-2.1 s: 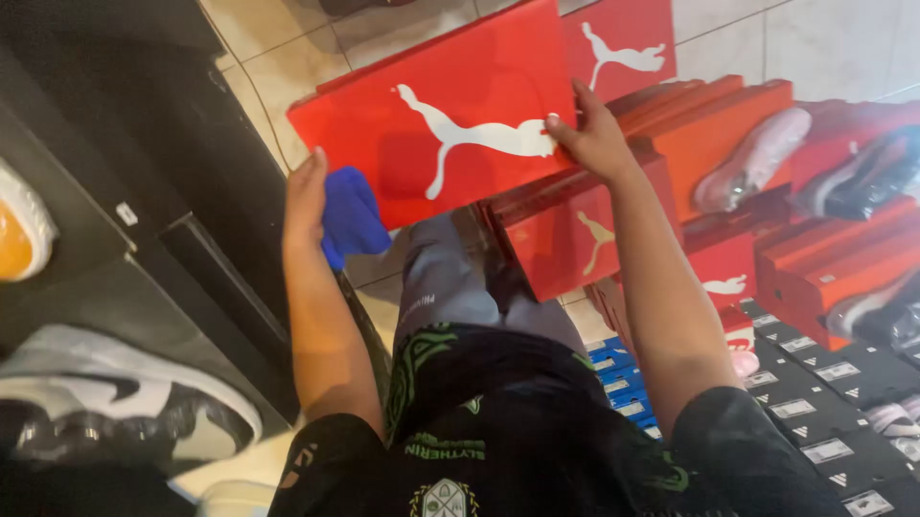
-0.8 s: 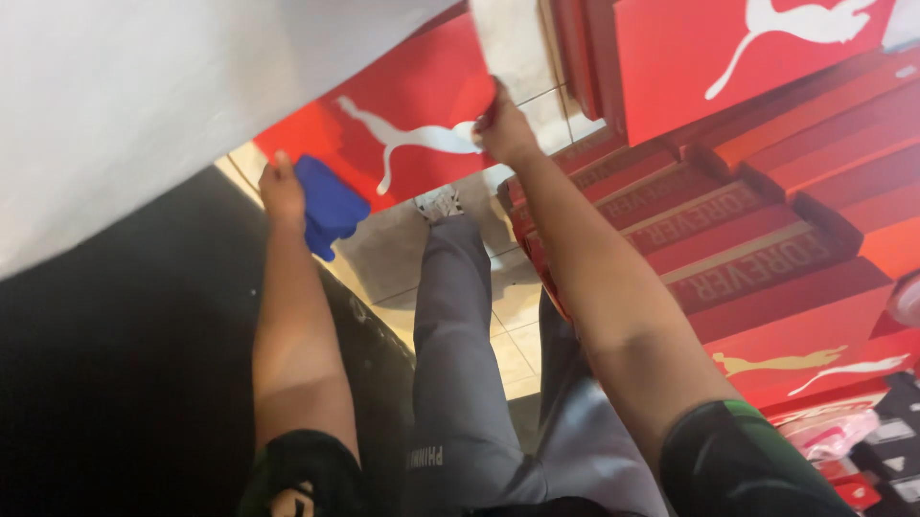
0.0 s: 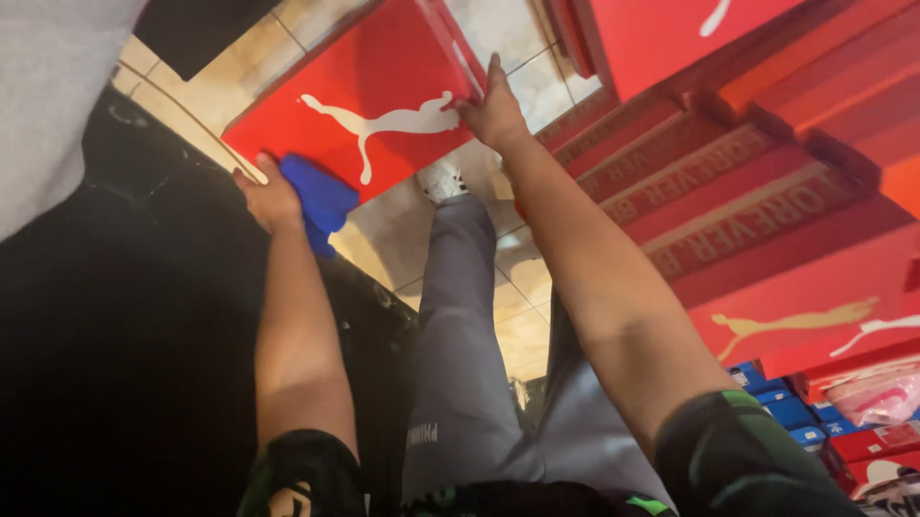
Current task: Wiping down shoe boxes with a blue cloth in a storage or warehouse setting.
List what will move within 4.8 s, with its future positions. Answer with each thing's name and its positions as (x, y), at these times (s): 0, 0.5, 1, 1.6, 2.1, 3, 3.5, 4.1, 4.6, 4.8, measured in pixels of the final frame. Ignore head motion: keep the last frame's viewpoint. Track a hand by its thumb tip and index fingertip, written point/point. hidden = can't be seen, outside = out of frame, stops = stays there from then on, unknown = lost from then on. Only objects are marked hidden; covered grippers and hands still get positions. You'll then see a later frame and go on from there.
red Puma shoe box: (359, 103) (369, 38) stops
red Puma shoe box: (683, 29) (683, 29) (683, 29) outside outside outside (753, 39) (689, 190) (673, 219) (685, 208)
blue cloth: (318, 198) (483, 127) (669, 50) outside outside outside outside (875, 225) (707, 301) (680, 270)
left hand: (260, 155)/(234, 170) (404, 83)/(449, 70) outside outside outside outside (561, 88)/(519, 61) (609, 231)/(562, 199) (572, 226)/(511, 189) (557, 245)/(518, 199)
right hand: (455, 99)/(499, 53) (554, 88)/(567, 8) (666, 77)/outside outside outside unknown

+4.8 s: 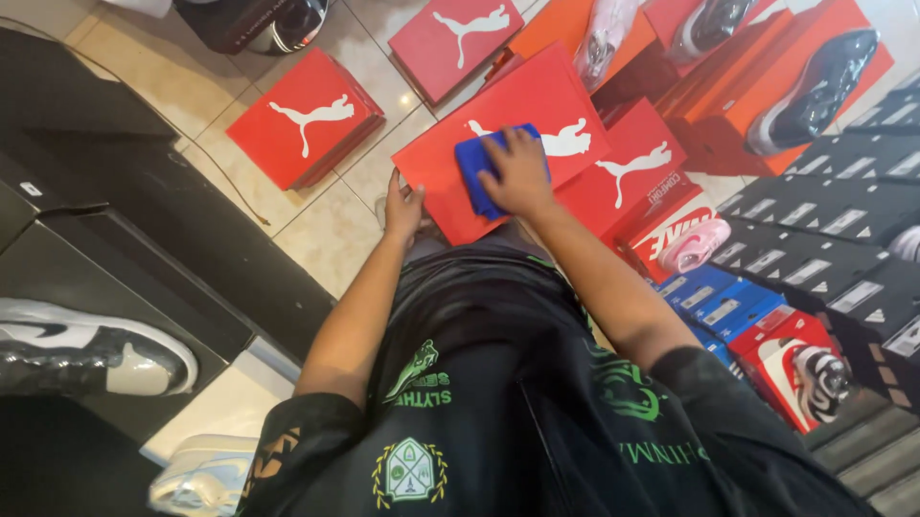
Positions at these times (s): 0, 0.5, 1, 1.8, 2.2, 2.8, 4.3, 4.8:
red Puma shoe box: (500, 146) (502, 153) (498, 154) (506, 138) (508, 127) (502, 138) (487, 135) (481, 134)
blue cloth: (496, 168) (543, 138) (550, 128) (457, 167) (484, 108) (464, 148) (567, 118) (540, 151)
left hand: (426, 183)/(397, 165) (426, 196)/(406, 177) (427, 194)/(403, 176) (422, 188)/(398, 166) (323, 230)/(425, 229) (348, 311)/(401, 304) (384, 177)/(372, 174) (397, 166)/(382, 159)
right hand: (480, 175)/(484, 139) (508, 148)/(516, 111) (504, 152)/(517, 104) (440, 212)/(419, 177) (454, 149)/(449, 102) (445, 184)/(437, 147) (527, 155)/(523, 109) (513, 193)/(500, 154)

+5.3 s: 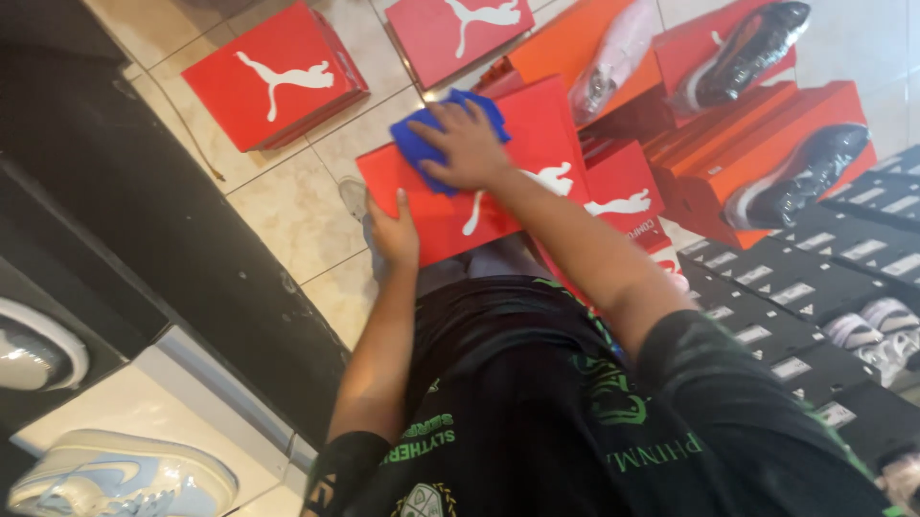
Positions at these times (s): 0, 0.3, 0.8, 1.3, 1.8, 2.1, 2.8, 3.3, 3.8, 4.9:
red Puma shoe box: (474, 169) (475, 183) (474, 176) (479, 182) (474, 185) (481, 179) (482, 188) (483, 197) (466, 197) (455, 201)
blue cloth: (446, 139) (500, 102) (450, 114) (387, 143) (500, 96) (386, 139) (421, 154) (494, 163) (499, 204) (523, 182)
left hand: (400, 193)/(368, 190) (406, 193)/(370, 186) (403, 196)/(371, 192) (403, 195)/(372, 185) (397, 194)/(367, 186) (401, 191)/(369, 187) (402, 205)/(374, 191) (374, 213)/(382, 201) (327, 215)/(350, 217) (362, 225)/(346, 207)
right hand: (424, 162)/(414, 121) (468, 92)/(490, 83) (412, 115)/(436, 122) (365, 136)/(391, 138) (469, 91)/(493, 88) (367, 140)/(389, 140) (396, 174)/(397, 145) (458, 191)/(465, 142) (458, 216)/(475, 178) (483, 200)/(497, 159)

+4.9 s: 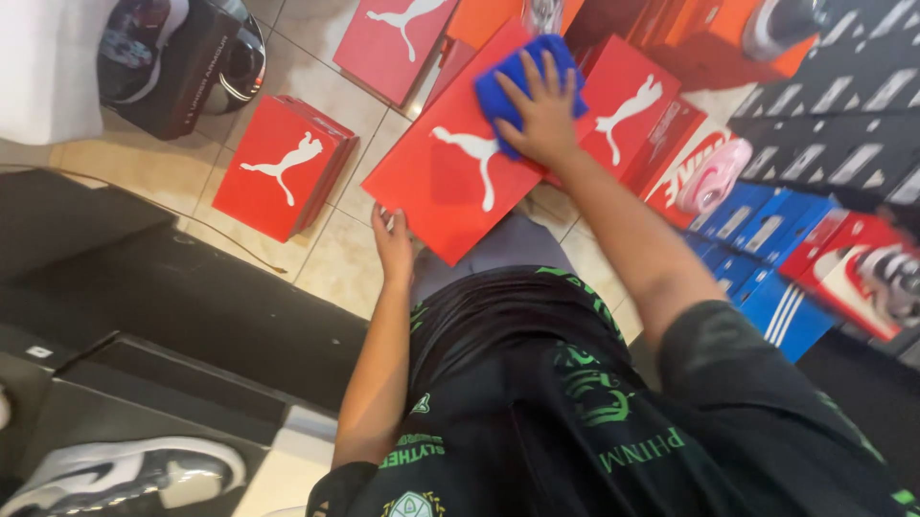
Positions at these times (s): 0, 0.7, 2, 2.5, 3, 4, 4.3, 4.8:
red Puma shoe box: (471, 146) (465, 153) (470, 140) (468, 143) (469, 155) (529, 154) (529, 144) (534, 139)
blue cloth: (529, 92) (504, 75) (537, 42) (531, 38) (597, 137) (614, 150) (542, 212) (573, 181)
left hand: (397, 210)/(377, 201) (410, 190)/(366, 196) (403, 184)/(367, 183) (407, 186)/(362, 188) (412, 194)/(367, 197) (503, 105)/(484, 85) (517, 92)/(496, 73) (518, 90)/(496, 78)
right hand: (497, 131)/(492, 81) (490, 123)/(467, 81) (533, 32)/(524, 15) (517, 31)/(514, 11) (592, 119)/(583, 115) (628, 138)/(615, 134) (553, 189)/(553, 192) (576, 162)/(586, 168)

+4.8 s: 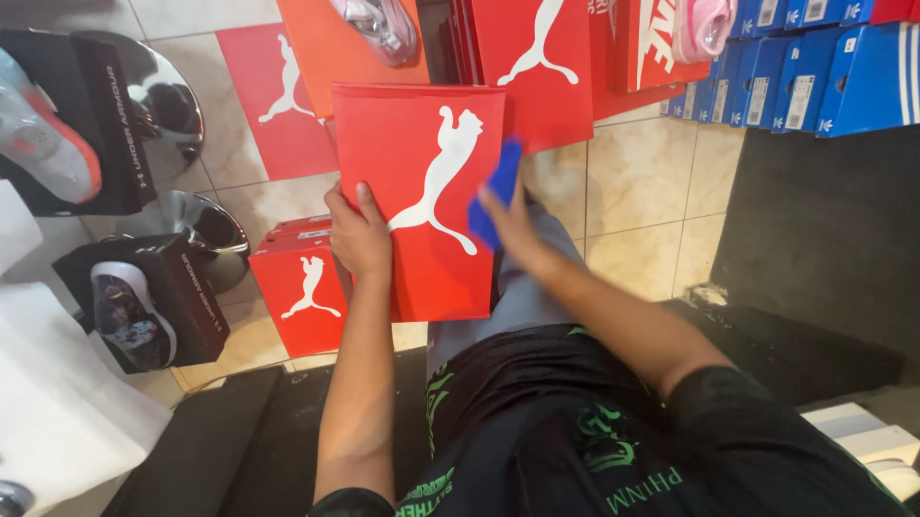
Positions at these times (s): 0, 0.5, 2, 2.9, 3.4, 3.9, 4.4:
red Puma shoe box: (418, 201) (418, 204) (420, 192) (424, 193) (421, 196) (411, 202) (369, 246)
blue cloth: (494, 194) (502, 102) (504, 171) (495, 256) (492, 213) (487, 120) (484, 354)
left hand: (360, 188)/(343, 188) (362, 187)/(344, 186) (362, 173)/(344, 171) (365, 177)/(343, 174) (361, 178)/(340, 175) (347, 184)/(327, 184) (310, 236)/(298, 233)
right hand: (474, 186)/(508, 159) (492, 87)/(509, 75) (495, 150)/(517, 131) (482, 237)/(501, 214) (477, 203)/(506, 172) (467, 109)/(491, 85) (459, 338)/(460, 323)

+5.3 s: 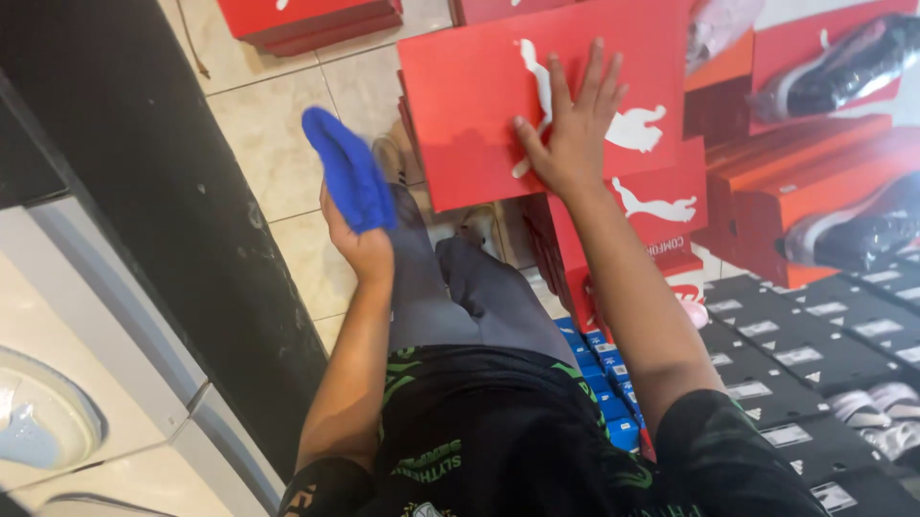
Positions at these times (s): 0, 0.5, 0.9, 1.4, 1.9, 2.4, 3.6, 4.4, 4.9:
red Puma shoe box: (543, 103) (553, 107) (549, 105) (554, 102) (553, 103) (550, 102) (548, 107) (548, 109) (564, 117)
blue cloth: (349, 169) (412, 83) (422, 138) (435, 182) (412, 36) (426, 135) (498, 47) (492, 43) (563, 23)
left hand: (370, 194)/(340, 173) (420, 103)/(404, 96) (425, 154)/(404, 123) (451, 197)/(424, 158) (429, 50)/(394, 11) (448, 150)/(412, 116) (547, 35)/(548, 31) (528, 42)/(538, 28) (596, 23)/(594, 6)
right hand: (516, 114)/(552, 57) (519, 116)/(559, 60) (518, 119)/(557, 63) (519, 118)/(561, 61) (516, 119)/(559, 61) (515, 120)/(556, 64) (516, 140)/(558, 81) (511, 144)/(546, 90) (507, 145)/(540, 89)

